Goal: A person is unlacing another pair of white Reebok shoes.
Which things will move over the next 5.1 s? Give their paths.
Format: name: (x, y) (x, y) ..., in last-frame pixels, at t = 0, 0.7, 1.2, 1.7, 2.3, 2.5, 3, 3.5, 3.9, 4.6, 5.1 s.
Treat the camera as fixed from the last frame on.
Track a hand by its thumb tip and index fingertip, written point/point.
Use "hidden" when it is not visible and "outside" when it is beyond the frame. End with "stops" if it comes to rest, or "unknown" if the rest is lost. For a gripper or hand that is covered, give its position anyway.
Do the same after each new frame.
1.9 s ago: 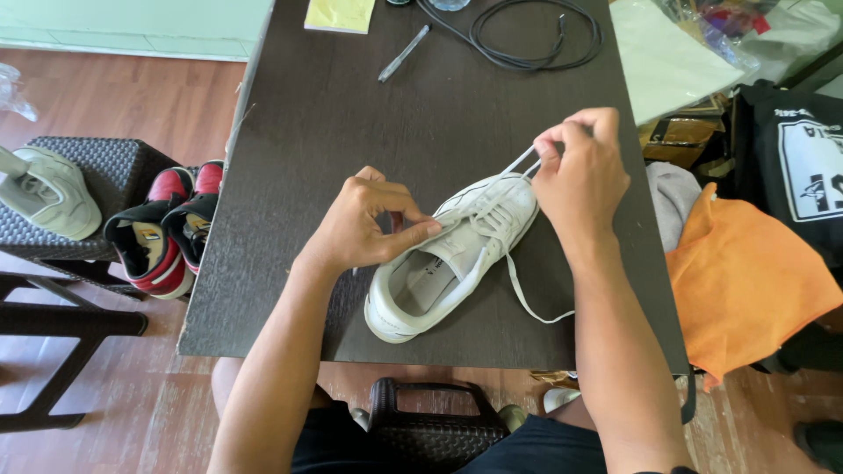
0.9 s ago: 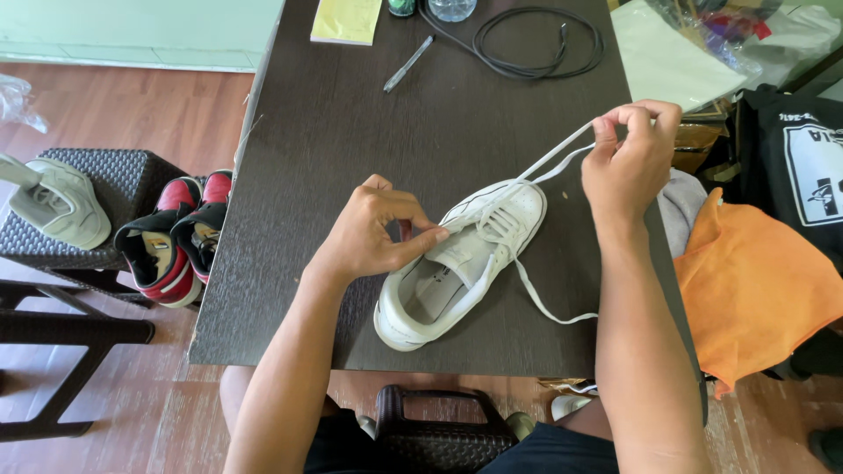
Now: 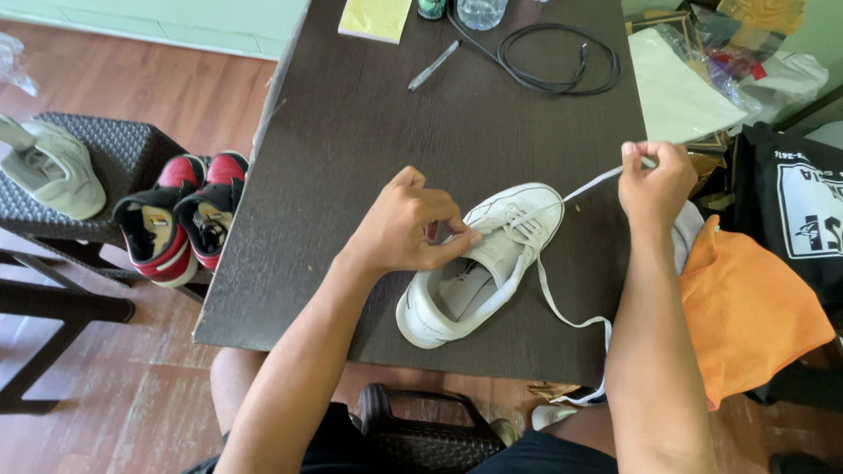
white Reebok sneaker: (479, 263) (490, 264) (484, 264) (483, 264) (482, 260) (482, 255) (474, 261) (477, 260) (460, 264) (462, 258) (454, 253)
white shoelace: (529, 226) (532, 240) (524, 265) (485, 277) (508, 238) (506, 227) (503, 236) (503, 234) (492, 235) stops
left hand: (479, 235)/(453, 240) (475, 239)/(462, 220) (477, 234)/(467, 227) (480, 237)/(467, 226) (481, 229)/(471, 223) (460, 214)/(451, 215) (476, 235)/(472, 216) (468, 233)/(462, 220) (452, 222)/(447, 212) (455, 225)/(452, 216) (439, 220)/(442, 209)
right hand: (631, 143)/(636, 157) (537, 248)/(545, 240) (509, 282)/(517, 254) (490, 270)/(476, 268) (522, 274)/(521, 275) (529, 276)/(530, 278) (531, 243)/(516, 240) (518, 225)/(519, 237) (516, 230)/(520, 242) (520, 248)/(511, 230) (537, 233)/(540, 236)

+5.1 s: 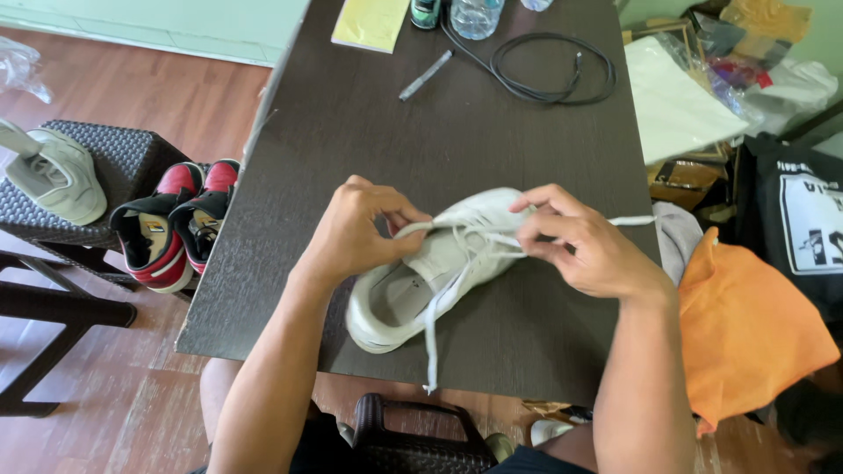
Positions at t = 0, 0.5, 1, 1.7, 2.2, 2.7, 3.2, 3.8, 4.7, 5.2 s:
white Reebok sneaker: (437, 266) (440, 254) (440, 253) (449, 256) (452, 251) (451, 254) (453, 252) (450, 254) (453, 254) (460, 282)
white shoelace: (477, 242) (473, 213) (474, 217) (486, 219) (494, 207) (486, 216) (498, 210) (485, 212) (494, 211) (500, 257)
left hand: (423, 232)/(426, 221) (435, 229)/(435, 216) (431, 232)/(432, 220) (441, 227)/(439, 217) (441, 226)/(439, 215) (444, 226)/(442, 215) (443, 226)/(441, 216) (444, 227)/(442, 217) (447, 228)/(443, 214) (456, 250)/(459, 239)
right hand: (524, 246)/(527, 249) (512, 240)/(515, 231) (492, 204)/(495, 211) (492, 233)/(512, 240) (628, 160)/(632, 167) (495, 214)/(511, 219) (646, 153)/(643, 161) (495, 211)/(506, 215) (513, 201)/(516, 200) (515, 243)/(520, 250)

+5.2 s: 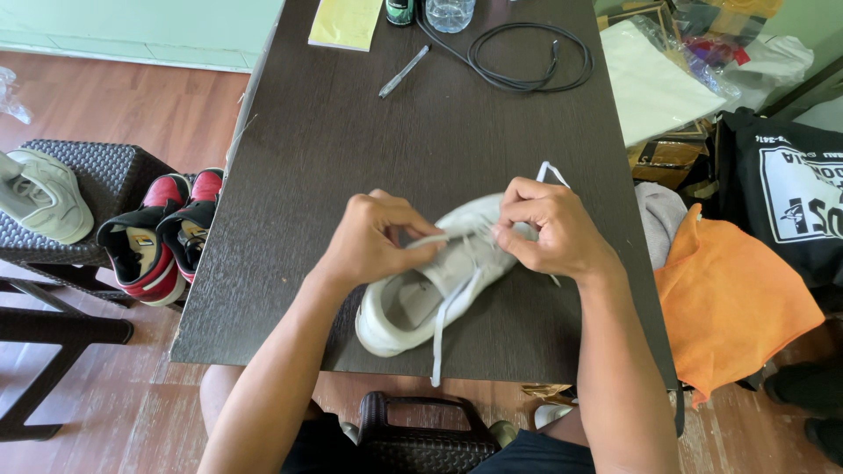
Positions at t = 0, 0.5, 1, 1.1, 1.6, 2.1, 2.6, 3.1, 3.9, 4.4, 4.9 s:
white Reebok sneaker: (444, 273) (445, 284) (448, 285) (447, 285) (449, 283) (447, 284) (445, 281) (449, 282) (449, 285) (450, 289) (444, 262)
white shoelace: (482, 246) (480, 260) (481, 254) (482, 253) (485, 250) (484, 251) (477, 249) (512, 237) (510, 237) (533, 219) (484, 200)
left hand: (438, 242)/(441, 231) (451, 262)/(457, 239) (447, 256)/(451, 247) (446, 257)/(450, 248) (446, 255)/(448, 248) (446, 255)/(448, 248) (443, 251)/(445, 246) (443, 252)/(442, 248) (445, 254)/(445, 248) (444, 260)/(446, 255) (432, 242)/(422, 237)
right hand: (497, 231)/(502, 238) (483, 242)/(490, 247) (498, 228)/(513, 235) (489, 232)/(497, 229) (499, 211)/(507, 218) (498, 213)/(497, 216) (479, 228)/(476, 231) (540, 185)/(536, 153) (490, 204)/(492, 168) (564, 140)/(564, 153) (513, 189)/(496, 191)

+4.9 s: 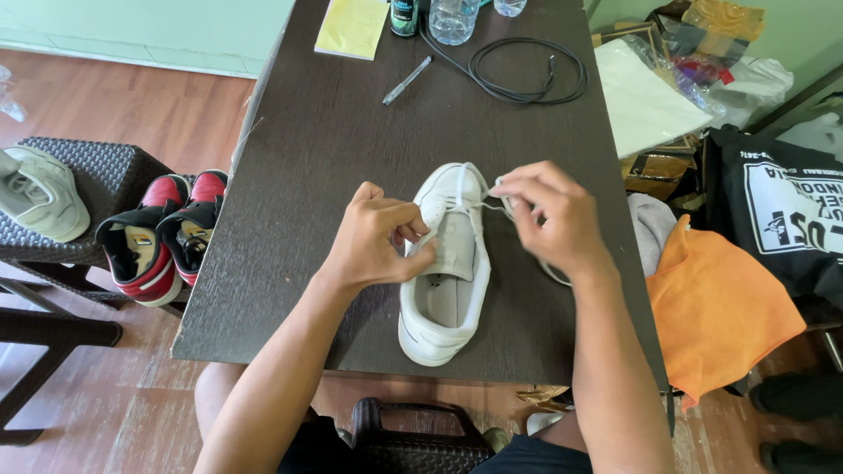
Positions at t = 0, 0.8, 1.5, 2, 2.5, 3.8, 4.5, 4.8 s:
white Reebok sneaker: (445, 263) (439, 262) (441, 266) (441, 275) (427, 286) stops
white shoelace: (485, 204) (475, 206) (471, 207) (466, 215) (471, 210) (471, 216) (476, 219) (488, 208)
left hand: (435, 244)/(425, 238) (426, 221)/(419, 227) (441, 211)/(439, 207) (442, 214)/(440, 216) (455, 245)/(453, 227) (455, 234)/(447, 220) (462, 235)/(452, 221) (462, 240)/(456, 221)
right hand: (513, 194)/(496, 196) (488, 221)/(475, 223) (474, 221)/(478, 214) (461, 231)/(472, 218) (478, 236)/(474, 239) (466, 227)/(487, 237) (474, 237)/(478, 236) (495, 218)/(506, 231)

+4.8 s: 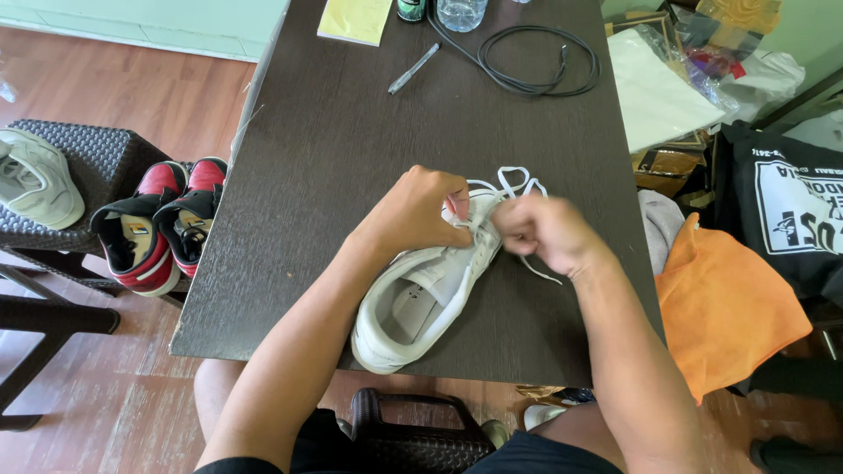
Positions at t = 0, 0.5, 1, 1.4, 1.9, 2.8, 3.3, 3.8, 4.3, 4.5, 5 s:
white Reebok sneaker: (431, 280) (432, 279) (435, 278) (436, 275) (432, 272) (449, 265) (447, 267) stops
white shoelace: (498, 204) (491, 217) (495, 219) (485, 214) (487, 218) (500, 202) (480, 200) (500, 207) (516, 202) (516, 220) (476, 216)
left hand: (470, 237)/(464, 217) (472, 239)/(458, 217) (468, 231)/(455, 214) (470, 232)/(451, 211) (467, 226)/(446, 205) (448, 213)/(440, 203) (450, 217)/(443, 206) (451, 217)/(443, 207) (446, 212)/(438, 206) (465, 211)/(443, 202) (442, 211)/(447, 206)
right hand: (504, 215)/(515, 229) (481, 248)/(484, 238) (499, 250)/(504, 230) (482, 234)/(486, 230) (504, 244)/(510, 245) (550, 170)/(552, 167) (480, 201)/(484, 205) (537, 179)/(542, 173) (676, 164)/(664, 160) (633, 159)/(637, 157) (490, 213)/(479, 206)

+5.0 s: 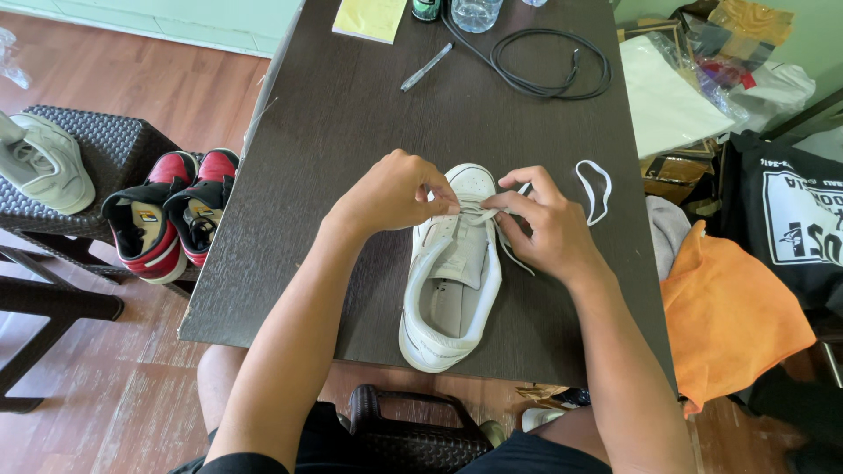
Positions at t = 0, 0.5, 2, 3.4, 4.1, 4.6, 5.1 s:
white shoelace: (485, 213) (493, 225) (503, 260) (503, 260) (504, 253) (514, 237) (519, 256)
left hand: (452, 208)/(456, 202) (456, 195)/(457, 193) (475, 232)/(458, 193) (471, 231)/(456, 209) (468, 236)/(465, 213) (475, 239)/(466, 217) (467, 237)/(467, 216)
right hand: (499, 211)/(489, 204) (499, 238)/(501, 247) (475, 207)/(490, 210) (474, 190)/(487, 178) (490, 192)/(481, 161) (530, 155)/(528, 159) (476, 201)/(483, 205)

